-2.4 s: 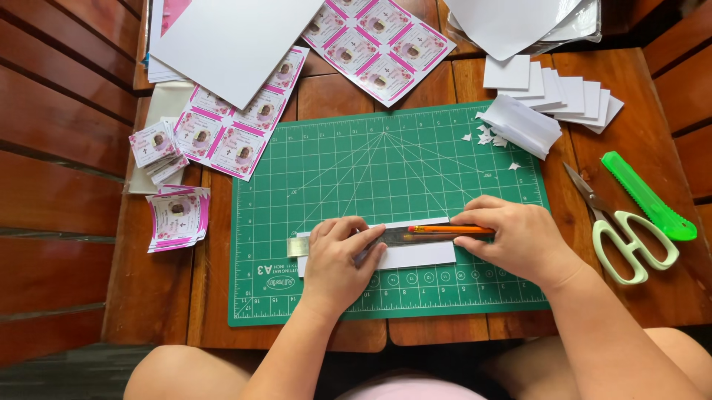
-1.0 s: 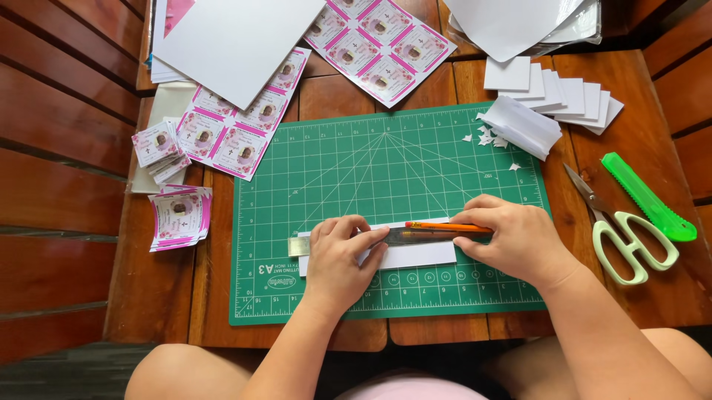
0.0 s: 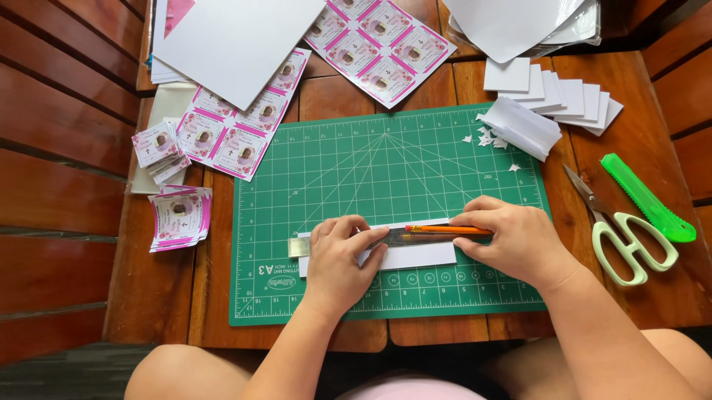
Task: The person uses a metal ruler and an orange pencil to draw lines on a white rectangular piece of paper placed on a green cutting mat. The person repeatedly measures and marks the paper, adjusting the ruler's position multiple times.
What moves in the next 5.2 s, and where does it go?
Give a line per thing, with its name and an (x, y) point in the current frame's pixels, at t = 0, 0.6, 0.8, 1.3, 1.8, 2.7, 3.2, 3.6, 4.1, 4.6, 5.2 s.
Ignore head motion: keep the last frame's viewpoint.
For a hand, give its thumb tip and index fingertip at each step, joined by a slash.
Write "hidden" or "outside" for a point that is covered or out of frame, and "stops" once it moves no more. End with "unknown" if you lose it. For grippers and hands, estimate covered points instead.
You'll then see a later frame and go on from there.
left hand: (382, 246)/(385, 234) (382, 246)/(385, 233) (381, 247)/(384, 232) (358, 252)/(362, 233) (355, 253)/(357, 235) (380, 248)/(387, 231) (383, 244)/(390, 229) stops

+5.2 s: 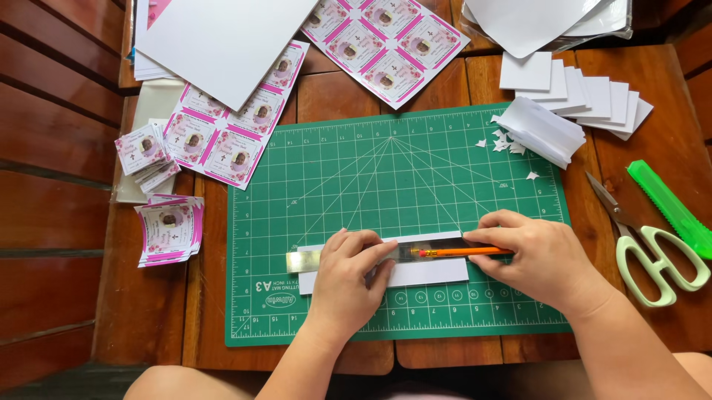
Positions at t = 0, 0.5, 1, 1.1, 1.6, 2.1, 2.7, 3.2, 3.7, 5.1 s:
orange pencil: (481, 251) (481, 250) (483, 247) (483, 247) (482, 247) (483, 246) (578, 228) (510, 234) (508, 235) (518, 284)
right hand: (476, 256)/(469, 238) (475, 256)/(468, 238) (475, 256)/(469, 238) (475, 256)/(470, 238) (475, 256)/(469, 238) (475, 257)/(468, 239) (604, 205)/(495, 219) (428, 211)/(435, 234) (432, 210)/(437, 233) (467, 260)/(486, 261)

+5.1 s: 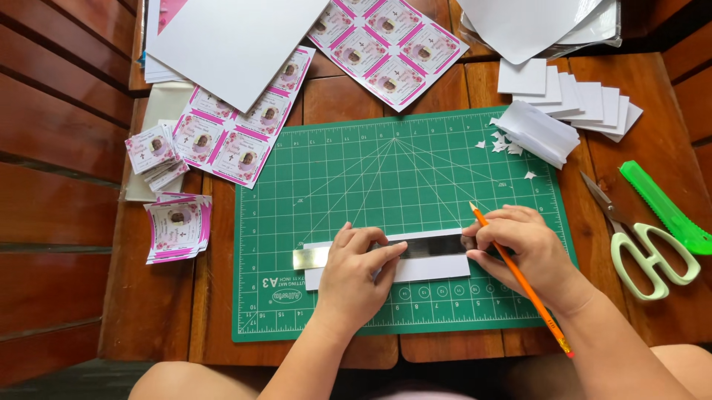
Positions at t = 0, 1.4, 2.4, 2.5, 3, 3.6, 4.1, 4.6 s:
left hand: (396, 257)/(406, 247) (390, 258)/(405, 245) (329, 262)/(343, 248) (326, 259)/(340, 243) (323, 262)/(338, 247) (323, 264)/(338, 250) (323, 264)/(338, 250) (315, 268)/(348, 260)

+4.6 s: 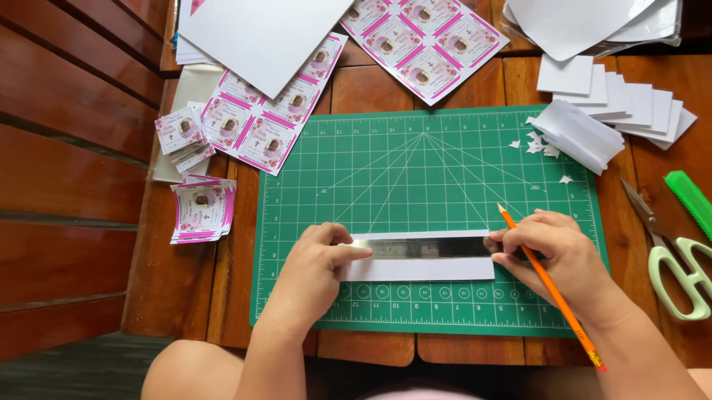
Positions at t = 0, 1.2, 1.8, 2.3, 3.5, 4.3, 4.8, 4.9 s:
orange pencil: (550, 284) (550, 280) (548, 285) (546, 287) (516, 295) (544, 256) (531, 236) (529, 236)
left hand: (336, 261)/(369, 255) (459, 312)/(446, 251) stops
right hand: (495, 260)/(509, 258) (494, 260)/(509, 249) (494, 257)/(508, 255) (494, 257)/(509, 257) (487, 255)/(478, 262) (452, 221)/(457, 232) (452, 214)/(474, 246) (451, 214)/(473, 245)

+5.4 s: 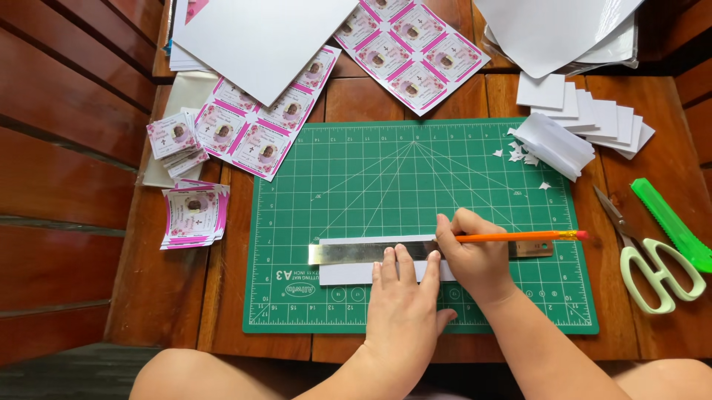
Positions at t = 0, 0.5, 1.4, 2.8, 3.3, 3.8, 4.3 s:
metal ruler: (431, 250) (430, 251) (431, 250) (549, 103) (424, 214) (425, 253) (425, 252)
orange pencil: (513, 237) (511, 238) (561, 300) (617, 298) (567, 304) (544, 313) (544, 310)
left hand: (453, 316)/(434, 253) (453, 316)/(434, 253) (425, 307)/(413, 258) (340, 293)/(331, 230) (309, 262)/(271, 219) (335, 267)/(342, 246) (322, 293)/(319, 238)
right hand: (443, 218)/(463, 246) (443, 219)/(464, 246) (512, 263)/(513, 249) (561, 234)/(591, 231) (508, 255)/(519, 251) (487, 267)/(487, 265) (486, 267)/(486, 253)

